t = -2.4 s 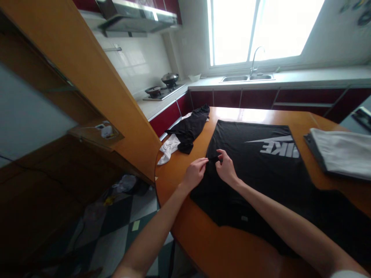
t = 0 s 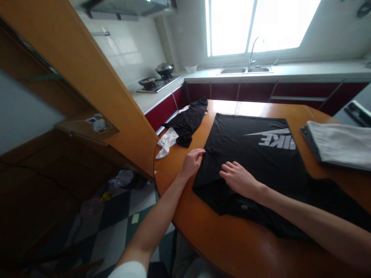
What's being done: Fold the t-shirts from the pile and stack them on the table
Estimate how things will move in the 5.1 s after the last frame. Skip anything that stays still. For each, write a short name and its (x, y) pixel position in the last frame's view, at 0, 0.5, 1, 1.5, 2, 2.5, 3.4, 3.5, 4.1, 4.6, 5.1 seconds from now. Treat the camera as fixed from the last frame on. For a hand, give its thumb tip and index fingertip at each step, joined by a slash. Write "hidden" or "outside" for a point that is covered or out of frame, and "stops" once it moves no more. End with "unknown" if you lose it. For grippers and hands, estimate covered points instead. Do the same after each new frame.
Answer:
black Nike t-shirt: (255, 163) (254, 163) (254, 163) (254, 162) (253, 162) (254, 161) (251, 163) (250, 163) (247, 159) (242, 157) (247, 157)
left hand: (201, 155)/(208, 153) (215, 167)/(218, 157) (214, 177)/(218, 165) (215, 158)/(220, 154) (216, 157)/(222, 155) (216, 164)/(220, 162) (219, 159)/(222, 156) (222, 158)/(223, 151) (225, 158)/(226, 148) (294, 219)/(315, 214) (302, 240)/(326, 236)
right hand: (225, 178)/(223, 179) (223, 178)/(216, 168) (223, 179)/(217, 168) (223, 178)/(217, 168) (223, 178)/(217, 167) (223, 178)/(217, 167) (251, 159)/(244, 153) (275, 160)/(267, 153) outside (369, 212)/outside outside

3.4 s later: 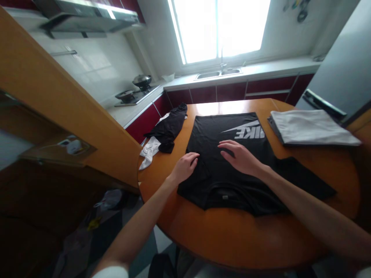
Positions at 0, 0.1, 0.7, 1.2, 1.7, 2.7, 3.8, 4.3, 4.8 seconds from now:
left hand: (198, 159)/(201, 155) (202, 158)/(203, 151) (205, 157)/(205, 148) (263, 198)/(278, 190) (273, 215)/(290, 207) (256, 165)/(257, 153) (252, 167)/(261, 165) (255, 173)/(263, 167) (256, 174)/(262, 167)
right hand: (222, 154)/(217, 149) (240, 150)/(234, 145) (325, 184)/(328, 184) (323, 180)/(329, 182) (326, 180)/(327, 174) (280, 161)/(275, 156) (273, 156)/(273, 156) (282, 176)/(276, 163) (267, 166)/(273, 151)

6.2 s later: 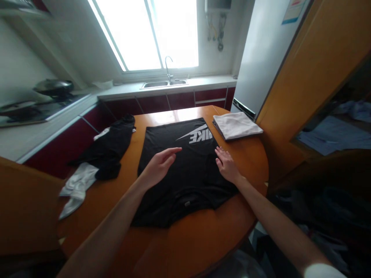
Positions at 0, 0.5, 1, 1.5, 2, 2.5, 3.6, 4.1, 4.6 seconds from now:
black Nike t-shirt: (181, 161) (181, 163) (181, 163) (181, 162) (181, 162) (182, 164) (181, 167) (182, 184) (181, 165)
left hand: (176, 156)/(181, 150) (156, 182)/(156, 173) (162, 187)/(161, 173) (168, 194)/(170, 178) (160, 212)/(164, 205) (146, 227)/(160, 219) (132, 232)/(143, 228) (122, 257)/(128, 255) (136, 179)/(137, 178)
right hand: (217, 159)/(214, 149) (209, 163)/(212, 152) (209, 160)/(212, 150) (209, 162)/(210, 151) (223, 172)/(220, 171) (236, 195)/(227, 195) (239, 196)/(231, 196) (245, 202)/(240, 204) (213, 152)/(213, 152)

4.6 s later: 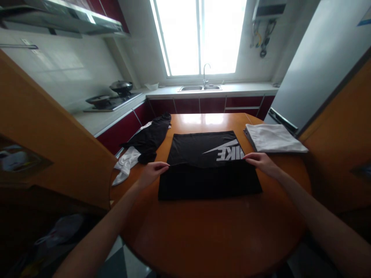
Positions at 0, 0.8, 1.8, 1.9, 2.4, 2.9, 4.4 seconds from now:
left hand: (169, 168)/(170, 168) (174, 159)/(173, 159) (176, 156)/(177, 152) (182, 160)/(184, 154) (192, 171)/(191, 161) (192, 169)/(191, 158) (186, 177)/(185, 167)
right hand: (245, 161)/(243, 161) (239, 153)/(238, 154) (238, 150)/(237, 150) (235, 153)/(233, 150) (231, 165)/(232, 156) (248, 153)/(247, 147) (229, 171)/(229, 162)

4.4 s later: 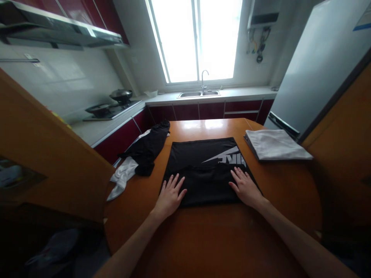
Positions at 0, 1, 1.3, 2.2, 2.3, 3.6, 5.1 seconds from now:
black Nike t-shirt: (208, 171) (207, 170) (207, 169) (206, 171) (207, 171) (205, 176) (205, 196)
left hand: (185, 189)/(184, 177) (199, 191)/(199, 176) (199, 191)/(199, 176) (166, 206)/(172, 197) (164, 209)/(170, 200) (154, 214)/(162, 212) (163, 175)/(166, 176)
right hand: (230, 182)/(231, 171) (220, 184)/(220, 171) (221, 183)/(220, 170) (248, 191)/(241, 180) (250, 196)/(243, 185) (265, 204)/(259, 203) (239, 167)/(237, 166)

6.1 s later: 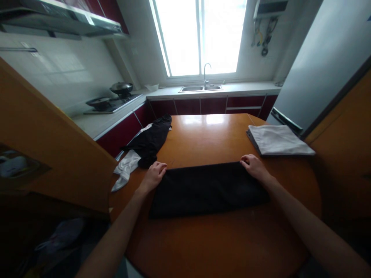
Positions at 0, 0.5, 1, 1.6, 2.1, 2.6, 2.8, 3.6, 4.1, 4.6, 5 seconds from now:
left hand: (166, 168)/(168, 167) (200, 181)/(202, 170) (200, 181)/(201, 170) unknown
right hand: (242, 160)/(241, 160) (237, 191)/(235, 177) (236, 181)/(239, 168) (216, 172)/(218, 161) (226, 169)/(230, 159) (227, 170)/(231, 161) (227, 170)/(232, 161) (227, 168)/(230, 158) (215, 177)/(217, 165) (214, 178)/(214, 166) (219, 175)/(219, 164)

